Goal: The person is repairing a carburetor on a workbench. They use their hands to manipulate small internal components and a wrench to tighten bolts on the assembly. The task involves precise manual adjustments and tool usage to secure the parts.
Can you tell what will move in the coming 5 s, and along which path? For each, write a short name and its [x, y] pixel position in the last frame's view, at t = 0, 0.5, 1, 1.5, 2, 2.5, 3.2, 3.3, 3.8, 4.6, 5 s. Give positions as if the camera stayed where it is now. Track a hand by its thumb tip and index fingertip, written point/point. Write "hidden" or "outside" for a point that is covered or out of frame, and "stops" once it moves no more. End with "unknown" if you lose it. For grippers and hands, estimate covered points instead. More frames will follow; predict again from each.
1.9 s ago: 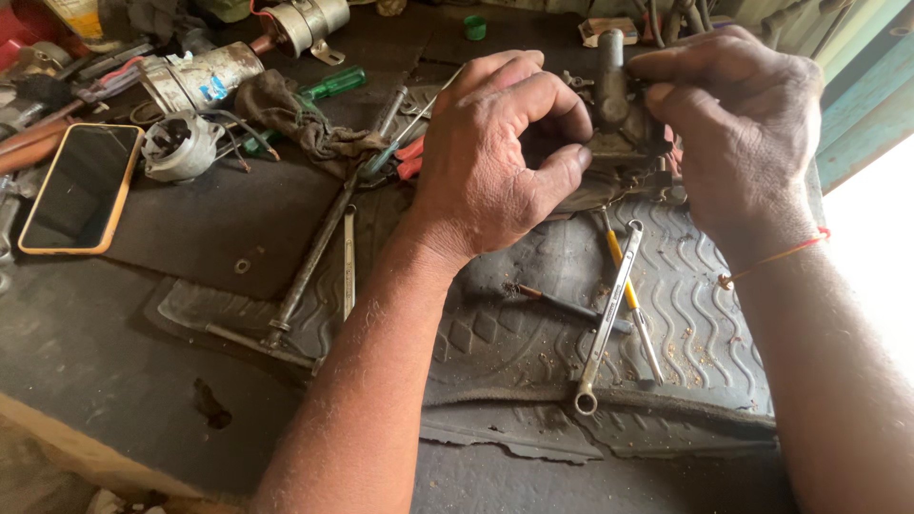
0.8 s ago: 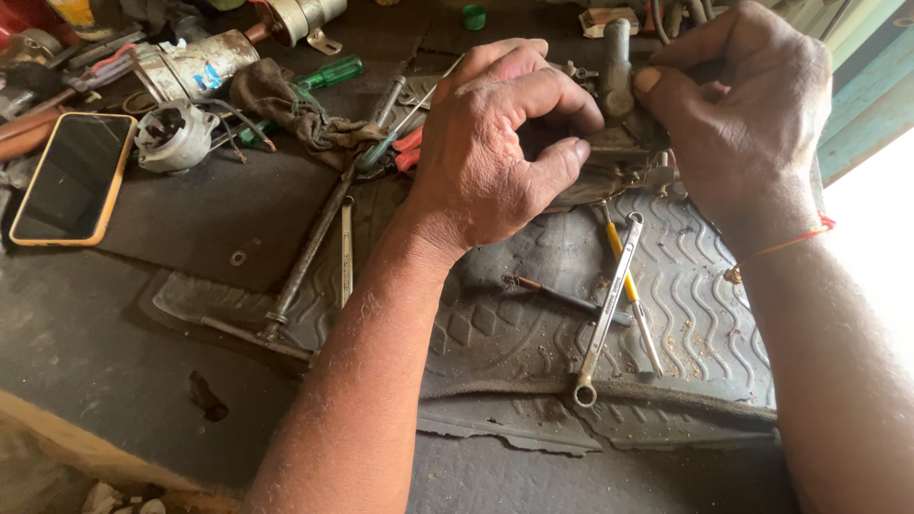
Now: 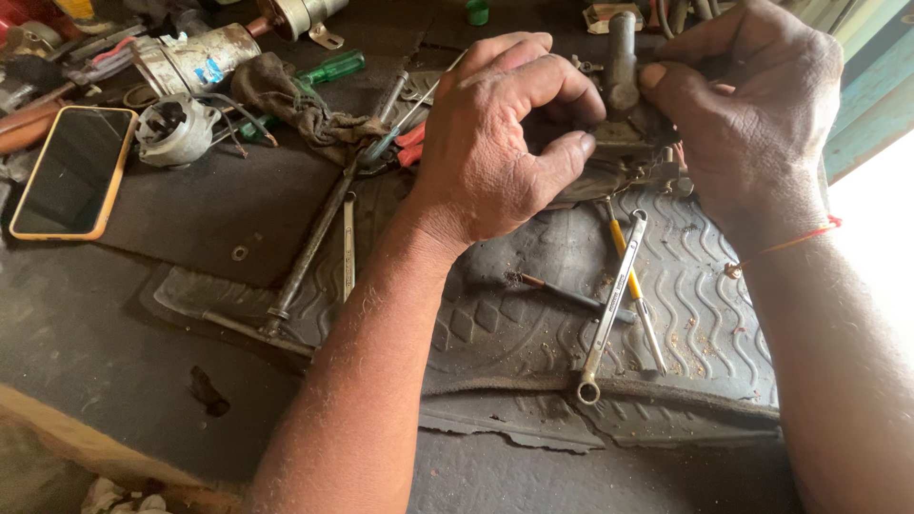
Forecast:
metal carburetor assembly: [603, 128] [599, 125] [596, 128] [598, 130] [601, 130] [601, 134] [596, 131] [592, 131] [583, 128] [587, 119] [587, 126]
left hand: [583, 141]/[580, 119] [572, 144]/[573, 124] [580, 141]/[576, 122] [580, 144]/[579, 116] [574, 143]/[572, 130] [585, 140]/[578, 120] [599, 78]/[593, 54] [593, 77]/[584, 58] [582, 58]/[572, 56] [584, 57]/[579, 49] [587, 57]/[574, 55]
right hand: [657, 66]/[663, 49] [661, 71]/[660, 46] [654, 74]/[654, 47] [652, 75]/[653, 52] [660, 74]/[651, 50] [661, 71]/[654, 53] [663, 81]/[654, 55] [667, 78]/[653, 57] [655, 70]/[633, 35] [703, 51]/[690, 20] [680, 170]/[672, 149]

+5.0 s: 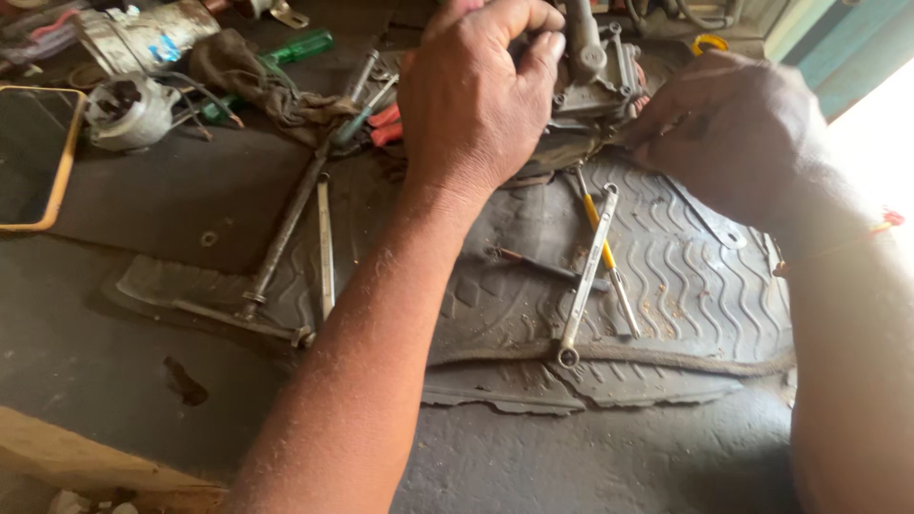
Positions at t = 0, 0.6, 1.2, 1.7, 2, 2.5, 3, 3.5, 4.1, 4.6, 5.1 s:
metal carburetor assembly: [560, 97] [555, 88] [543, 105] [534, 99] [538, 88] [557, 91] [549, 84] [562, 92] [563, 95] [570, 99] [574, 102]
long silver ring wrench: [326, 250] [326, 250] [326, 250] [328, 241] [386, 9] outside [666, 9] [786, 82] [830, 60] [755, 159] [691, 265]
left hand: [559, 30]/[545, 28] [557, 31]/[546, 19] [463, 74]/[441, 9] [329, 236]/[305, 206] [393, 45]/outside outside outside [593, 48]/[587, 12] [617, 66]/[611, 21] [617, 67]/[581, 28] [612, 62]/[577, 49]
right hand: [651, 145]/[644, 124] [646, 117]/[639, 82] [643, 120]/[638, 93] [638, 121]/[635, 82] [650, 114]/[642, 72] [713, 51]/[697, 24] [631, 76]/outside [682, 84]/[698, 81] [667, 105]/[679, 106] [658, 109]/[664, 126] [654, 158]/[630, 186]

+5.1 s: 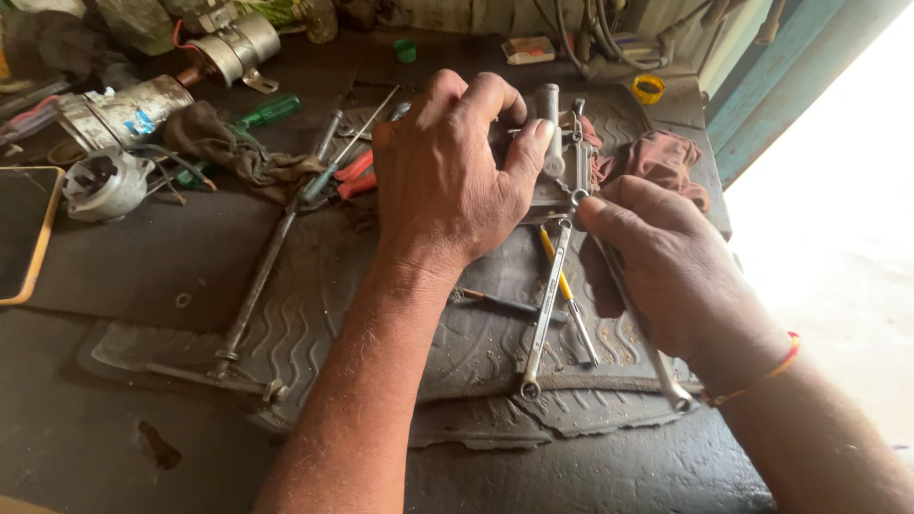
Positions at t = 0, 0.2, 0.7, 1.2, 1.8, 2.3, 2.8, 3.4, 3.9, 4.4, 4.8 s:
long silver ring wrench: [628, 297] [671, 272] [704, 140] [687, 169] [662, 225] [704, 78] [689, 145] [686, 175] [695, 116] [705, 80] [679, 135]
left hand: [544, 129]/[513, 119] [545, 121]/[513, 131] [544, 118]/[514, 131] [536, 125]/[510, 137] [543, 120]/[514, 130] [543, 126]/[514, 136] [524, 116]/[514, 127] [503, 125]/[516, 126] [506, 124]/[516, 125] [505, 132]/[518, 126] [506, 124]/[519, 123]
right hand: [592, 204]/[577, 228] [603, 222]/[612, 235] [595, 199]/[603, 188] [613, 152]/[609, 148] [594, 149]/[615, 167] [594, 142]/[594, 122] [596, 148]/[603, 133] [608, 144]/[622, 145] [600, 140]/[604, 123] [590, 153]/[594, 133] [591, 147]/[609, 131]

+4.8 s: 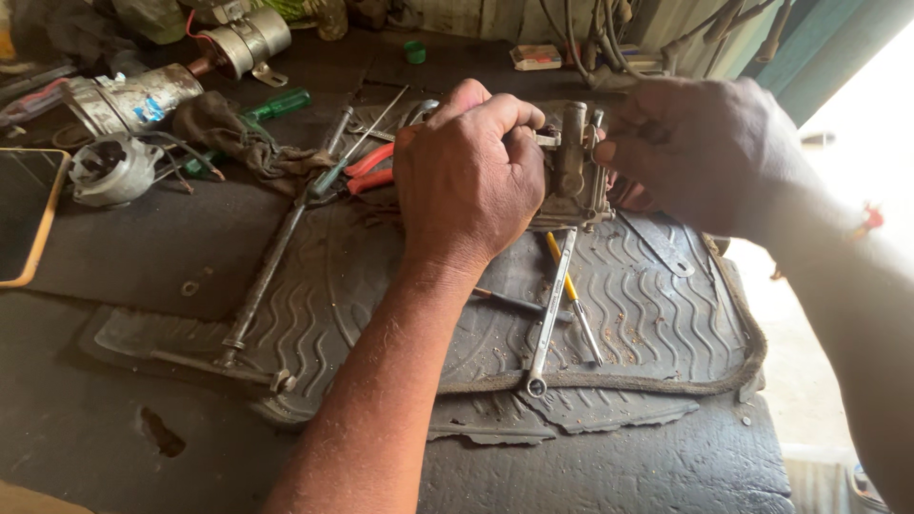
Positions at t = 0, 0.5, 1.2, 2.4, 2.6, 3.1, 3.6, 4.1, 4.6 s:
long silver ring wrench: [693, 143] [743, 120] [668, 176] [660, 216] [574, 302] [653, 224] [571, 296] [658, 217] [659, 203]
left hand: [523, 125]/[535, 124] [517, 114]/[529, 116] [513, 123]/[526, 119] [523, 123]/[534, 115] [522, 126]/[531, 114] [519, 125]/[531, 116] [512, 114]/[522, 109] [526, 117]/[534, 108] [528, 121]/[536, 113]
right hand: [603, 152]/[620, 137] [690, 143]/[674, 136] [576, 203]/[615, 190] [616, 216]/[606, 197] [564, 263]/[557, 272] [603, 217]/[621, 214] [568, 267]/[559, 262] [612, 210]/[616, 205] [636, 211]/[617, 192]

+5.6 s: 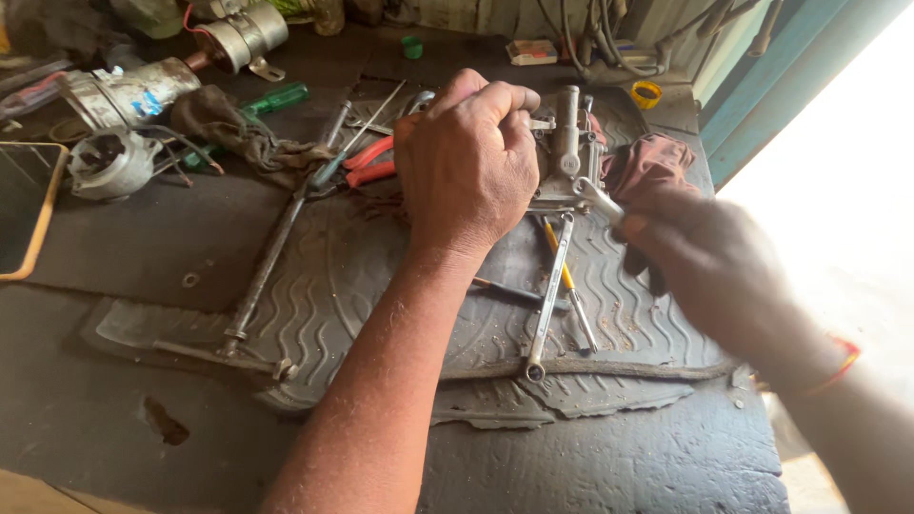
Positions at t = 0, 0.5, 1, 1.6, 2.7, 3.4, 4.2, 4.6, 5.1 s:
long silver ring wrench: [664, 250] [706, 173] [684, 260] [683, 217] [682, 218] [678, 257] [618, 38] [586, 31] [616, 54]
left hand: [521, 109]/[530, 108] [521, 106]/[533, 106] [520, 105]/[532, 104] [524, 108]/[532, 108] [523, 103]/[530, 101] [519, 109]/[529, 105] [514, 122]/[521, 117] [522, 131]/[526, 125] [537, 128]/[525, 132]
right hand: [628, 221]/[613, 222] [630, 188]/[645, 185] [632, 200]/[609, 218] [596, 192]/[611, 202] [592, 193]/[617, 204] [628, 222]/[625, 221] [598, 68]/[589, 61] [585, 58]/[582, 49] [581, 94]/[585, 63]

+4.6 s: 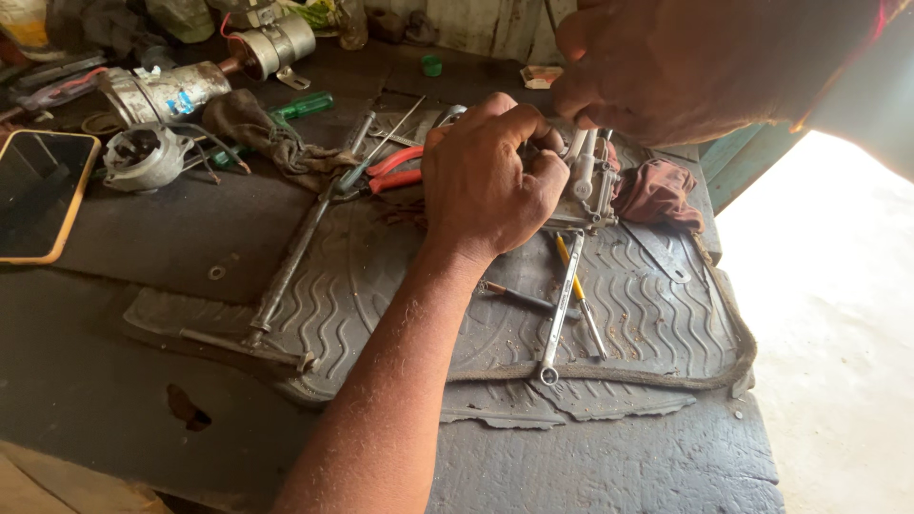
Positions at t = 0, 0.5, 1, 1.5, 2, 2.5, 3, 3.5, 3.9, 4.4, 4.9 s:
metal carburetor assembly: [544, 180] [546, 186] [544, 186] [541, 186] [546, 187] [542, 189] [547, 196] [555, 209] [536, 233] [538, 211] [556, 211]
long silver ring wrench: [603, 74] [629, 95] [657, 111] [618, 89] [604, 86] [593, 90] [596, 92] [618, 100] [613, 129] [641, 104] [668, 114]
left hand: [544, 157]/[548, 152] [557, 155]/[546, 158] [561, 168]/[545, 161] [554, 160]/[544, 149] [558, 166]/[549, 159] [557, 163]/[548, 151] [557, 178]/[552, 161] [554, 206]/[567, 185] [558, 259]/[558, 204] [523, 195]/[512, 181] [604, 278]/[588, 134]
right hand: [601, 97]/[598, 89] [596, 128]/[599, 101] [602, 144]/[605, 121] [576, 128]/[583, 103] [581, 150]/[584, 96] [598, 106]/[644, 40] [598, 166]/[583, 143] [638, 164]/[628, 114] [565, 170]/[565, 163] [606, 145]/[622, 174] [640, 143]/[636, 131]

